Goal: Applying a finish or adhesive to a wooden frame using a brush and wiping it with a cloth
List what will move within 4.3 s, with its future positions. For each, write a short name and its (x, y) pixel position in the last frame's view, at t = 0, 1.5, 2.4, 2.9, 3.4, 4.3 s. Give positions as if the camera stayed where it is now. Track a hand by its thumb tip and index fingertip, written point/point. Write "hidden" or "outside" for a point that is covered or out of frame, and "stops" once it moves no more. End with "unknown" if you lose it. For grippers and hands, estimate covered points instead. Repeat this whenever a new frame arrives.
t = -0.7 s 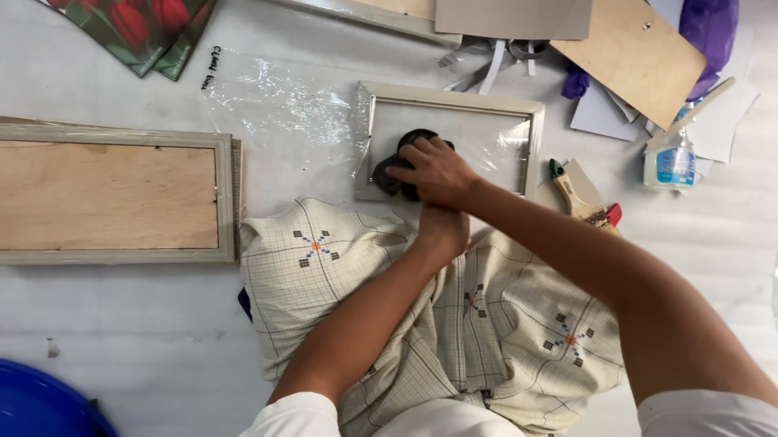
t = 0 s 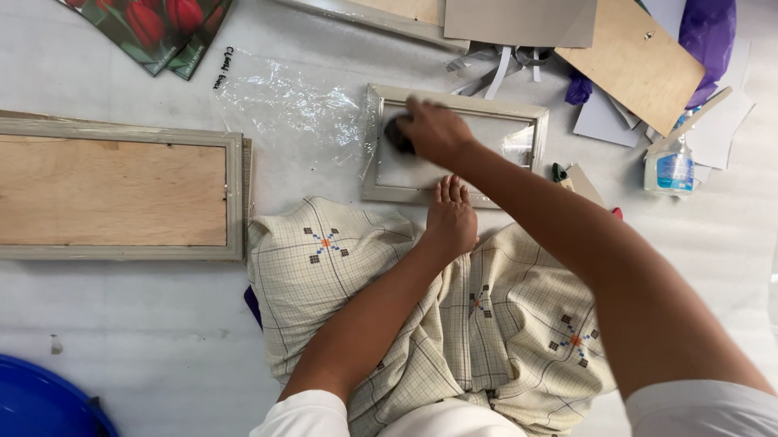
dark wiping cloth: (400, 134) (405, 144) (444, 115) (476, 124) (488, 130) (472, 152)
left hand: (474, 241)/(461, 188) (469, 236)/(459, 181) (474, 218)/(478, 185) (472, 223)/(482, 193) (472, 220)/(477, 191) (477, 163)/(479, 134)
right hand: (424, 132)/(406, 126) (420, 154)/(391, 134) (462, 120)/(443, 98) (497, 137)/(475, 110) (510, 140)/(488, 121) (514, 164)/(501, 154)

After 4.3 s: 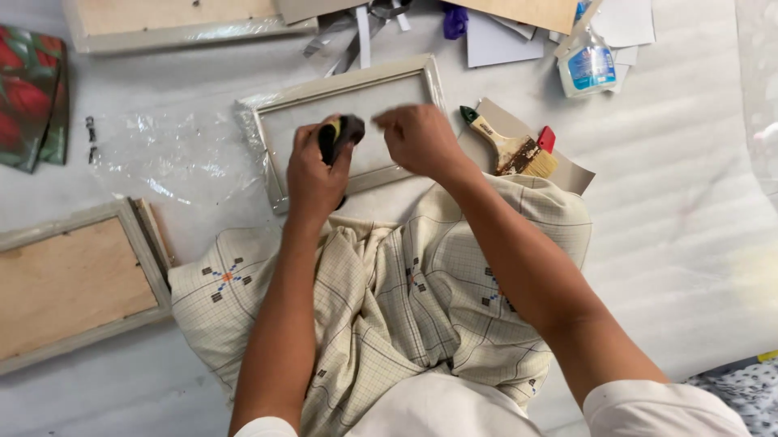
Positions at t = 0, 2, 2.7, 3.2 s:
dark wiping cloth: (339, 136) (318, 138) (288, 129) (335, 155)
left hand: (348, 144)/(337, 116) (365, 117)/(349, 111) (341, 118)/(335, 114) (339, 160)/(337, 152)
right hand: (388, 130)/(375, 124) (380, 81)/(367, 74) (369, 88)/(357, 85) (368, 133)/(369, 135)

